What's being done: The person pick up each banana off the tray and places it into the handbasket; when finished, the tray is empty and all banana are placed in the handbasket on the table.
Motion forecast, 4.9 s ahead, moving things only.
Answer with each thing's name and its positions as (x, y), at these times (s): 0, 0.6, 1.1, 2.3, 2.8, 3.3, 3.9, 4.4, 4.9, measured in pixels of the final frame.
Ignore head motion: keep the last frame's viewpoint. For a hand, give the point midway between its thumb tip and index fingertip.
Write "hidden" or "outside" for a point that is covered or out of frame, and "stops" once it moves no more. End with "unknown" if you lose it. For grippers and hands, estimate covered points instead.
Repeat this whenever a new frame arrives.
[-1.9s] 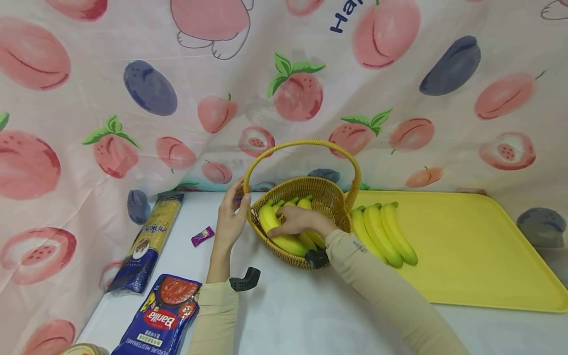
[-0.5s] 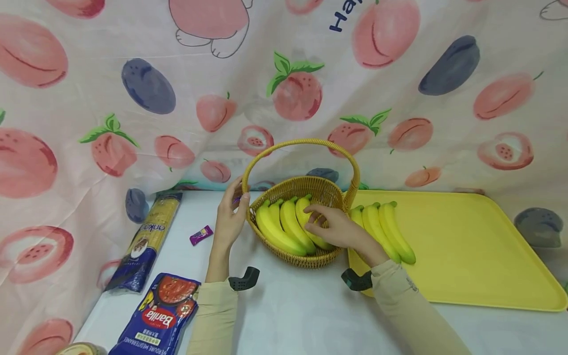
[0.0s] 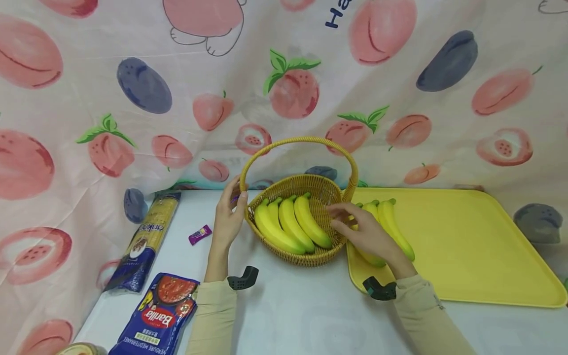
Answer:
yellow banana: (394, 230) (394, 230) (394, 230) (393, 228) (391, 224) (382, 220) (368, 225) (349, 227) (325, 219)
right hand: (330, 217) (366, 213) (382, 215) (393, 215) (393, 213) (387, 213) (373, 227) (355, 226) (329, 216)

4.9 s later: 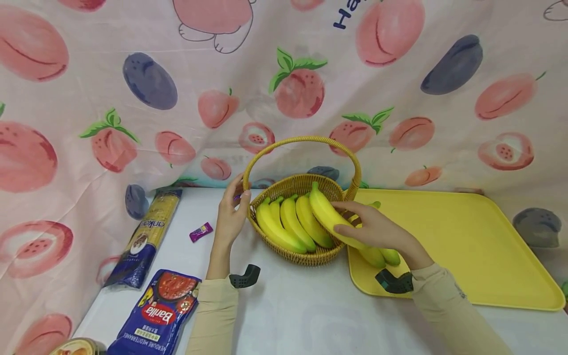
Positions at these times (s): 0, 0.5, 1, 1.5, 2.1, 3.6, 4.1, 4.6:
yellow banana: (330, 218) (316, 212) (305, 213) (294, 218) (288, 220) stops
right hand: (332, 216) (316, 207) (303, 205) (289, 210) (285, 211) (335, 212) (366, 215) (379, 221)

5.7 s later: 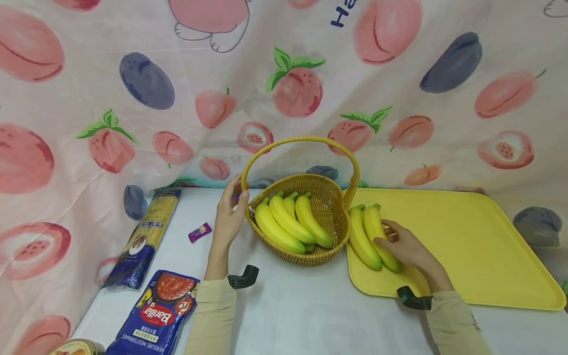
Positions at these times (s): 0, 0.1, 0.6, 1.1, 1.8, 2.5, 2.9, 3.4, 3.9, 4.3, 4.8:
yellow banana: (377, 238) (377, 238) (380, 241) (377, 243) (362, 255) (345, 231) (330, 216) (315, 208) (304, 210) (300, 211) (304, 214)
right hand: (378, 229) (378, 229) (382, 231) (381, 238) (367, 254) (349, 229) (333, 213) (315, 204) (304, 205) (300, 207) (305, 206)

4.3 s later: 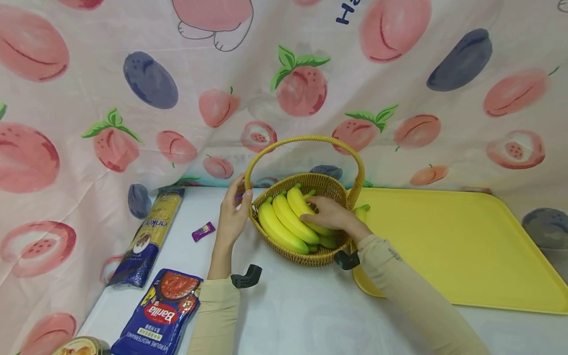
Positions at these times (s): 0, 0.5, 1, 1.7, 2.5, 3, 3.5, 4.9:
yellow banana: (360, 214) (360, 214) (360, 214) (360, 214) (360, 214) (365, 239) stops
right hand: (304, 207) (308, 206) (319, 206) (353, 215) (362, 226) (363, 227) (367, 232) (368, 243)

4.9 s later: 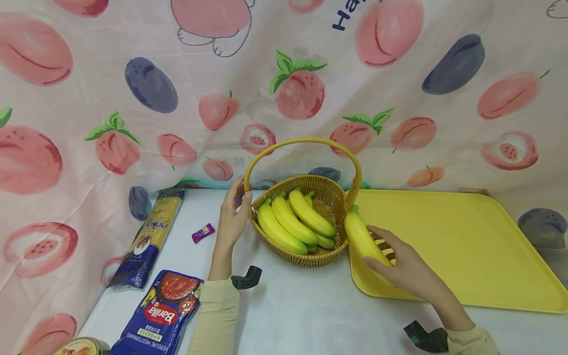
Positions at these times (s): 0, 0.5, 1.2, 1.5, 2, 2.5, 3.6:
yellow banana: (363, 243) (351, 230) (330, 205) (321, 199) (315, 202) stops
right hand: (365, 243) (354, 232) (332, 201) (322, 195) (315, 196) stops

